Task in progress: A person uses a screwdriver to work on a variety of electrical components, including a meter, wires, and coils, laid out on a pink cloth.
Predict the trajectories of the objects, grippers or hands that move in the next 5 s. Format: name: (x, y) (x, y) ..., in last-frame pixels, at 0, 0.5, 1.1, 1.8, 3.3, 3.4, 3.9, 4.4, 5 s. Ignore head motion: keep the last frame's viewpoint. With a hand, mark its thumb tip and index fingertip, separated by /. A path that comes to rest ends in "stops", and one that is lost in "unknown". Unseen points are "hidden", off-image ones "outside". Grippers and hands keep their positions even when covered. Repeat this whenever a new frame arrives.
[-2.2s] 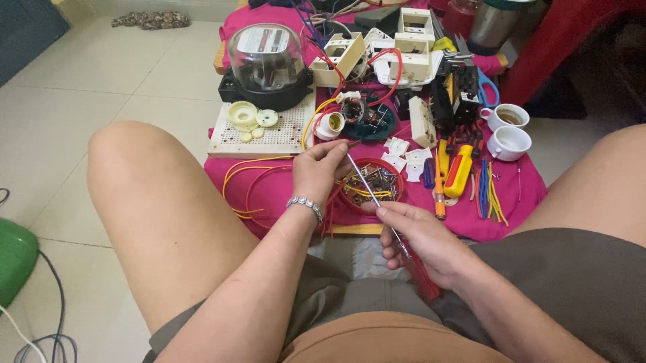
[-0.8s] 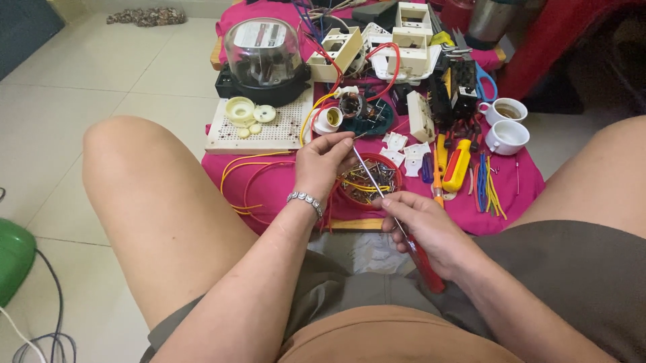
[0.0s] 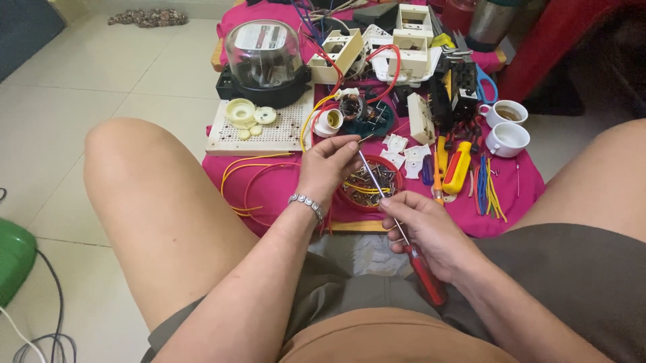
red-handled screwdriver: (399, 228) (399, 228) (399, 230) (403, 235) (404, 241) (406, 239) (416, 229) (400, 234) (403, 226)
small brass terminal piece: (363, 140) (367, 141) (368, 145) (370, 149) (372, 159) (371, 160) (362, 162) (355, 165) (337, 150)
left hand: (355, 144)/(356, 137) (358, 145)/(359, 138) (360, 147)/(362, 139) (362, 154)/(364, 147) (371, 161)/(373, 157) (363, 153)/(367, 149) (356, 159)/(360, 153) (350, 170)/(344, 164) (344, 161)/(341, 155)
right hand: (383, 202)/(382, 207) (383, 200)/(379, 207) (384, 200)/(376, 206) (383, 198)/(379, 209) (387, 200)/(371, 206) (388, 194)/(371, 201) (404, 186)/(389, 191) (387, 201)/(375, 197) (404, 192)/(396, 192)

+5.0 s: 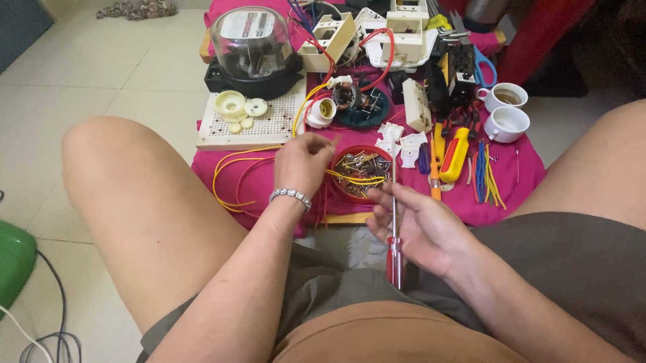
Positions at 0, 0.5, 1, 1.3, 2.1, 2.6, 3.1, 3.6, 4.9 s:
red-handled screwdriver: (395, 220) (366, 212) (381, 204) (377, 202) (377, 191) (376, 193) (375, 194) (373, 200) (375, 203)
small brass terminal piece: (326, 143) (311, 132) (333, 131) (329, 130) (320, 126) (318, 128) (325, 126) (323, 131) (328, 135)
left hand: (334, 154)/(331, 147) (319, 136)/(308, 130) (328, 141)/(325, 135) (325, 138)/(324, 142) (319, 136)/(315, 125) (317, 138)/(314, 123) (318, 128)/(316, 122) (322, 136)/(319, 134) (325, 141)/(323, 141)
right hand: (395, 185)/(387, 185) (362, 219)/(348, 204) (375, 212)/(373, 188) (378, 208)/(372, 186) (377, 200)/(374, 176) (379, 203)/(373, 182) (383, 191)/(371, 180) (378, 204)/(370, 184) (381, 211)/(373, 191)

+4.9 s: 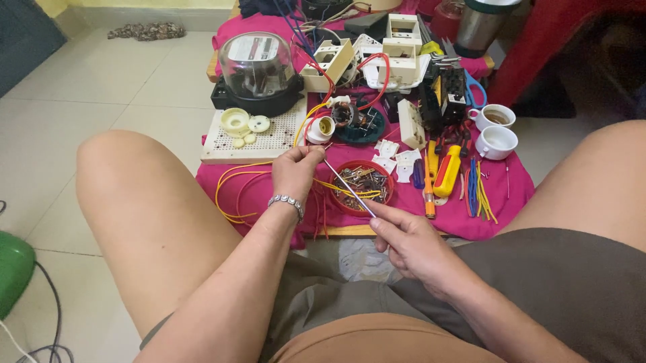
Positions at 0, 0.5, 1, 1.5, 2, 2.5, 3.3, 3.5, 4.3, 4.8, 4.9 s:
red-handled screwdriver: (370, 213) (371, 210) (367, 212) (365, 218) (369, 210) (370, 217) (376, 238) (374, 244) (383, 248) (387, 250) (388, 250)
small brass terminal piece: (326, 148) (324, 144) (325, 142) (320, 151) (316, 142) (326, 148) (340, 160) (344, 165) (355, 172) stops
left hand: (323, 154)/(321, 154) (322, 150)/(320, 149) (322, 147)/(323, 150) (319, 153)/(319, 158) (315, 152)/(311, 148) (321, 156)/(320, 152) (332, 166)/(335, 161) (337, 169)/(339, 165) (344, 173)/(345, 170) (348, 176)/(348, 173) (349, 177)/(349, 173)
right hand: (376, 221)/(369, 202) (376, 215)/(370, 196) (369, 214)/(364, 199) (363, 227)/(355, 207) (377, 220)/(368, 215) (375, 219)/(361, 229) (367, 226)/(365, 230) (362, 226)/(363, 236) (366, 216)/(365, 229) (371, 218)/(367, 228) (371, 221)/(370, 227)

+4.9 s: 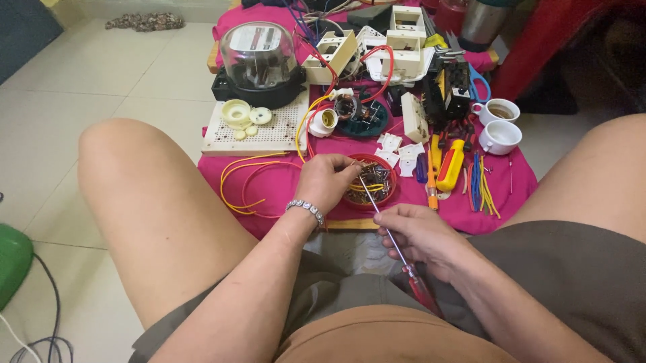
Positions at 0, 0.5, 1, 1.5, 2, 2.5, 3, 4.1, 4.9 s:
red-handled screwdriver: (396, 246) (397, 246) (397, 248) (399, 252) (401, 251) (401, 250) (402, 251) (385, 216) (381, 202)
small brass terminal piece: (366, 167) (367, 166) (367, 167) (367, 168) (368, 168) (367, 168) (370, 168) (339, 138) (329, 135)
left hand: (356, 172)/(356, 168) (357, 172)/(358, 167) (361, 174)/(360, 170) (360, 177)/(359, 172) (363, 175)/(361, 170) (362, 176)/(359, 171) (367, 175)/(363, 169) (334, 144)/(330, 142) (322, 140)/(320, 138)
right hand: (378, 217)/(377, 222) (380, 211)/(375, 223) (378, 212)/(373, 219) (378, 215)/(373, 220) (380, 214)/(376, 220) (380, 215)/(375, 221) (381, 213)/(377, 220) (385, 225)/(384, 209) (391, 209)/(385, 192)

